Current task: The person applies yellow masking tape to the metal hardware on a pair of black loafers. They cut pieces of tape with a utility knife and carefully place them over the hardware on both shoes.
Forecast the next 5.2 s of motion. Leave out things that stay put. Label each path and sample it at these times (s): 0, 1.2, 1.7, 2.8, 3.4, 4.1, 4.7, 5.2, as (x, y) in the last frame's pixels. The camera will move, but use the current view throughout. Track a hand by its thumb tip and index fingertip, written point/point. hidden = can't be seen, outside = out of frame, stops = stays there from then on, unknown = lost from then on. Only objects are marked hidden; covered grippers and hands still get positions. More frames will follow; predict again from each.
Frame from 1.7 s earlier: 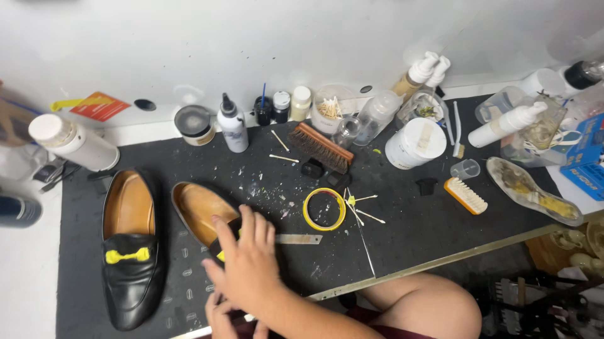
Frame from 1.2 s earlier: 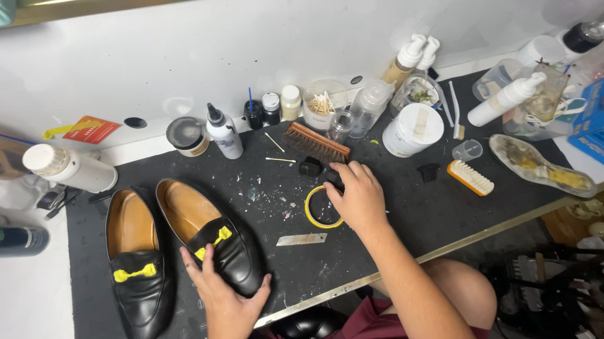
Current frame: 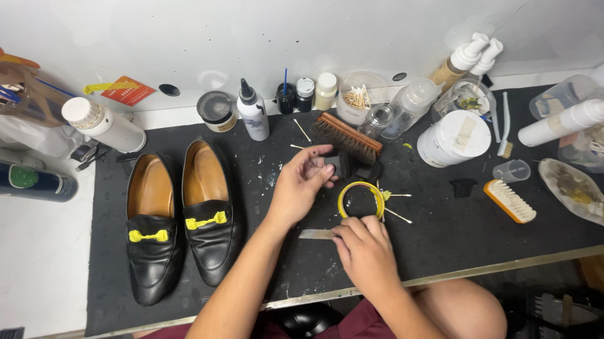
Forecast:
utility knife blade: (319, 234) (353, 240) hidden (313, 217) (304, 217) (301, 204) (306, 217) (304, 212)
black foam applicator with gray base: (335, 165) (315, 156) stops
black foam applicator: (368, 171) hidden (367, 187) (287, 220) (293, 215) stops
left hand: (333, 171)/(332, 151) (361, 172)/(378, 154) (364, 193)/(369, 173) (295, 221)/(291, 209) stops
right hand: (335, 241)/(335, 230) (371, 251)/(381, 241) (390, 291)/(400, 281) (327, 232)/(328, 227) (311, 240)/(313, 227) (306, 224)/(307, 213) (312, 241)/(312, 229) (308, 235)/(309, 227)

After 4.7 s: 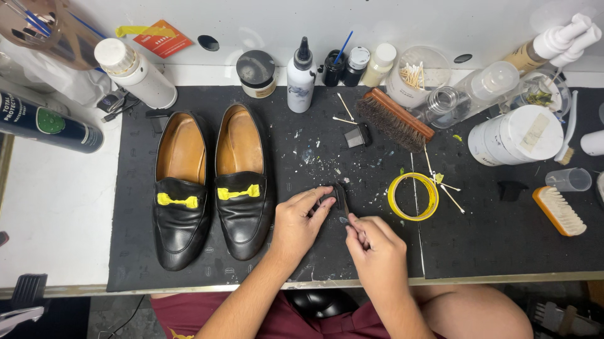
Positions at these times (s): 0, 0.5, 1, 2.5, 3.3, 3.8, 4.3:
utility knife blade: (343, 202) (341, 195) (354, 220) (356, 207) (342, 203) (343, 203) (336, 191)
left hand: (332, 203)/(328, 188) (331, 203)/(328, 188) (323, 200)/(317, 191) (332, 214)/(326, 201) stops
right hand: (348, 227)/(351, 216) (343, 221)/(346, 212) (361, 248)/(365, 237) (361, 231)/(366, 225) (354, 227)/(354, 218) (353, 226)/(356, 221) (347, 214)/(349, 207)

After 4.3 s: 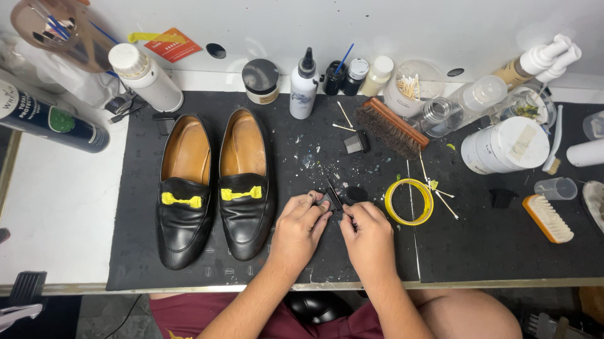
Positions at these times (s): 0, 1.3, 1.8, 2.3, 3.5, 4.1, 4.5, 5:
utility knife blade: (335, 194) (341, 208) (337, 205) (339, 207) (343, 208) (374, 205) (364, 204) (364, 204)
left hand: (327, 216)/(326, 204) (324, 213)/(322, 196) (325, 213)/(322, 196) (324, 213)/(322, 196) (323, 211)/(321, 195) (316, 208)/(314, 197) (315, 211)/(316, 201) (315, 209)/(315, 194)
right hand: (346, 216)/(347, 210) (353, 234)/(355, 222) (349, 231)/(350, 219) (349, 233)/(351, 225) (351, 231)/(352, 222) (378, 227)/(383, 208) (343, 218)/(343, 209) (382, 201)/(405, 180)

